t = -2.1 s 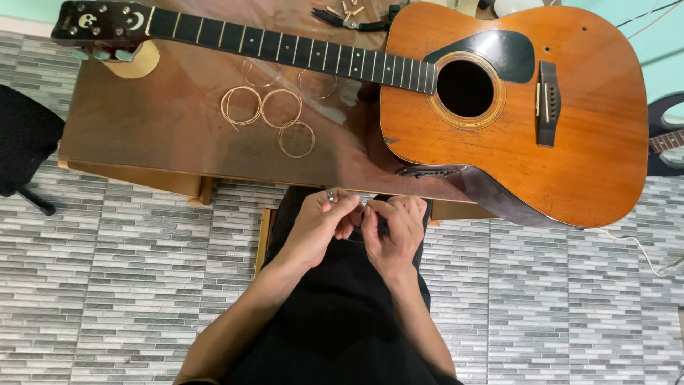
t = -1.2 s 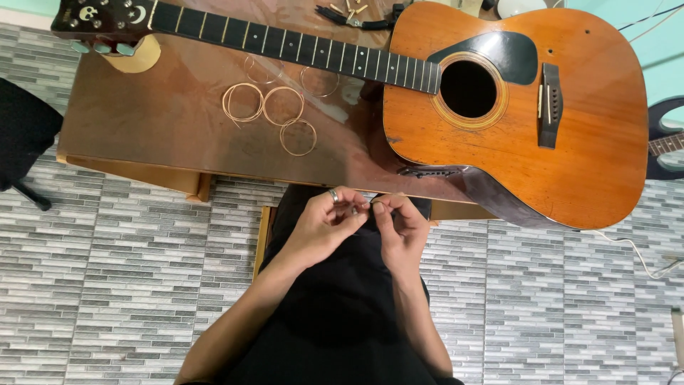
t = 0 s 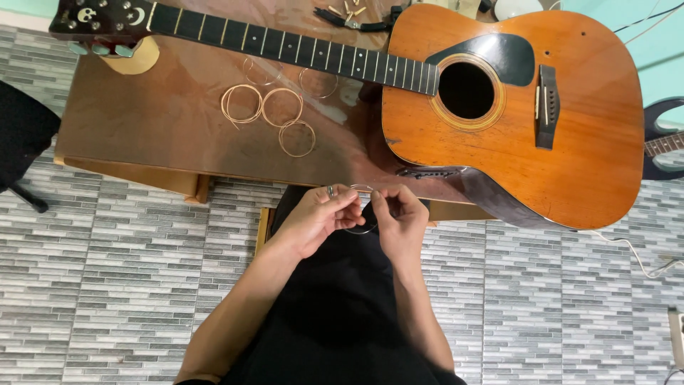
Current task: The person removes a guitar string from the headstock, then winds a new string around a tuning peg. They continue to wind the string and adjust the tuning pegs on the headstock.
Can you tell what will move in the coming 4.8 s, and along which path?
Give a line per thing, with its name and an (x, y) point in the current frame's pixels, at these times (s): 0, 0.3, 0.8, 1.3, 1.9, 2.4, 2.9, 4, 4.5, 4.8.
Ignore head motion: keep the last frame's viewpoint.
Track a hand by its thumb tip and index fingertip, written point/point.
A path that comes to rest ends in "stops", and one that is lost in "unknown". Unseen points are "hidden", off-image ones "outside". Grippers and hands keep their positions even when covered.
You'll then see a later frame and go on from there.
thin coiled silver guitar string: (359, 210) (363, 210) (365, 218) (372, 209) (381, 202) (358, 224) (329, 207) (340, 220) (332, 236) (316, 227)
left hand: (357, 193)/(362, 202) (359, 204)/(352, 175) (368, 197)/(376, 191) (360, 201)/(369, 184) (369, 213)/(372, 203) (362, 204)/(376, 194) (323, 194)/(329, 190) (342, 203)/(351, 196) (346, 203)/(347, 207) (321, 199)/(323, 206)
right hand: (376, 194)/(375, 201) (381, 195)/(383, 206) (375, 197)/(376, 198) (388, 189)/(386, 190) (405, 190)/(403, 191) (377, 208)/(378, 207) (348, 192)/(349, 195) (364, 203)/(361, 205) (359, 210)/(355, 209) (339, 209)/(339, 207)

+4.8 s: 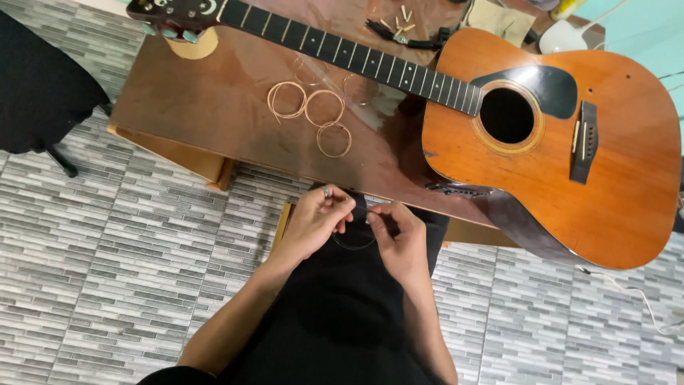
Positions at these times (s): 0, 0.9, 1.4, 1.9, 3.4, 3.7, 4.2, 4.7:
thin coiled silver guitar string: (355, 227) (365, 209) (337, 136) (270, 74) (252, 56) stops
thin cream saddle strip: (576, 137) (576, 137) (576, 137) (576, 137) (580, 127) (580, 128) (508, 155) (339, 154)
left hand: (354, 202)/(354, 209) (361, 227)/(358, 196) (313, 207)/(316, 203) (335, 237)/(333, 229) (437, 294)/(442, 291) (412, 292)/(415, 291) (441, 216)/(438, 198) (343, 166)/(349, 154)
right hand: (371, 213)/(371, 212) (385, 199)/(385, 195) (354, 137)/(352, 136) (276, 69)/(275, 75) (574, 144)/(578, 109) (581, 147)/(579, 118) (525, 151)/(525, 140) (372, 228)/(377, 232)

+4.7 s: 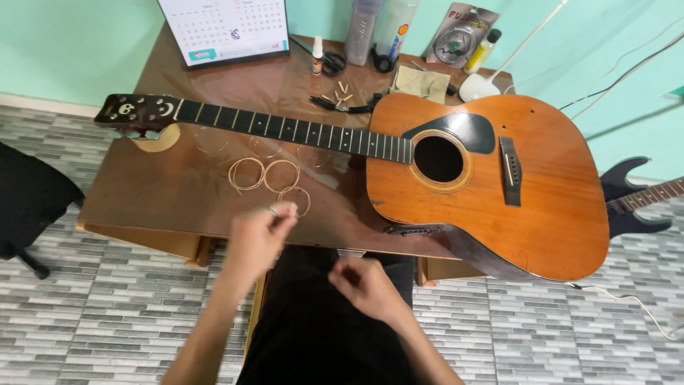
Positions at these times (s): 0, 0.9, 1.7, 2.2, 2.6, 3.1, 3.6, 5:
thin cream saddle strip: (289, 212) (300, 89) (298, 97) stops
left hand: (294, 222)/(297, 210) (295, 83)/(297, 83) (348, 288)/(334, 286) (336, 288)/(328, 261) (336, 288)/(328, 260) (331, 291)/(326, 258) (227, 210)/(212, 196) (243, 143)/(236, 144)
right hand: (330, 276)/(336, 278) (362, 253)/(367, 266) (368, 259)/(368, 264) (372, 256)/(374, 257) (374, 256)/(377, 256) (378, 255)/(380, 254) (383, 253)/(387, 259) (383, 256)/(387, 259)

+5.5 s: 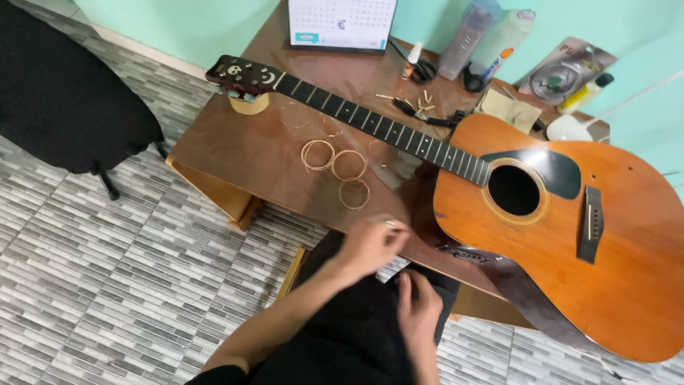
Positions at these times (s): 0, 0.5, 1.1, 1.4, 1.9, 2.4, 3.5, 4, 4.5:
left hand: (406, 234)/(409, 232) (453, 226)/(451, 228) (243, 92)/(242, 94) (241, 92)/(247, 95) (237, 102)/(235, 93) (222, 101)/(218, 89) (217, 73)/(219, 72) (221, 72)/(223, 73) (236, 98)/(231, 96)
right hand: (406, 276)/(402, 275) (325, 294)/(332, 290) (417, 281)/(416, 277) stops

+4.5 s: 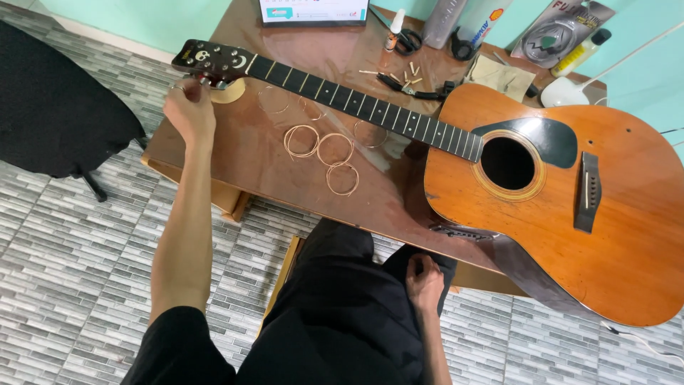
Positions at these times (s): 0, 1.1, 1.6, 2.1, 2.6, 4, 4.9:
left hand: (208, 87)/(202, 85) (208, 82)/(202, 82) (215, 85)/(211, 88) (217, 81)/(213, 88) (213, 79)/(213, 90) (297, 161)/(294, 176) (292, 165)/(289, 178)
right hand: (412, 260)/(414, 256) (412, 260)/(413, 258) (411, 260)/(413, 257) (411, 259)/(414, 255) (411, 261)/(413, 257) (398, 270)/(402, 260) (595, 200)/(591, 168)

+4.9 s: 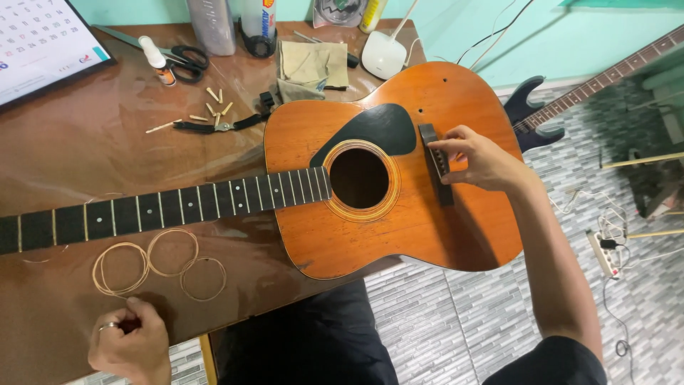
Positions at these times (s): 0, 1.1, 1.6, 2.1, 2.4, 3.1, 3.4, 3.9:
thin cream saddle strip: (436, 163) (176, 136) (145, 96) (160, 117) (167, 118) stops
black-handled wire cutters: (222, 126) (222, 126) (222, 126) (222, 126) (222, 126) (225, 132) (193, 115) (170, 147)
left hand: (128, 302)/(135, 321) (120, 305)/(131, 329) (104, 308)/(117, 334) (111, 306)/(122, 330) (110, 306)/(121, 332) (115, 307)/(126, 329) (90, 333)/(105, 353) (157, 169)/(152, 151)
right hand: (444, 181)/(428, 149) (181, 126)/(187, 122) (160, 99)/(173, 105) (167, 108)/(169, 114) (152, 103)/(147, 117) (233, 127)/(215, 112) (228, 115)/(196, 103) (196, 142)/(183, 144)

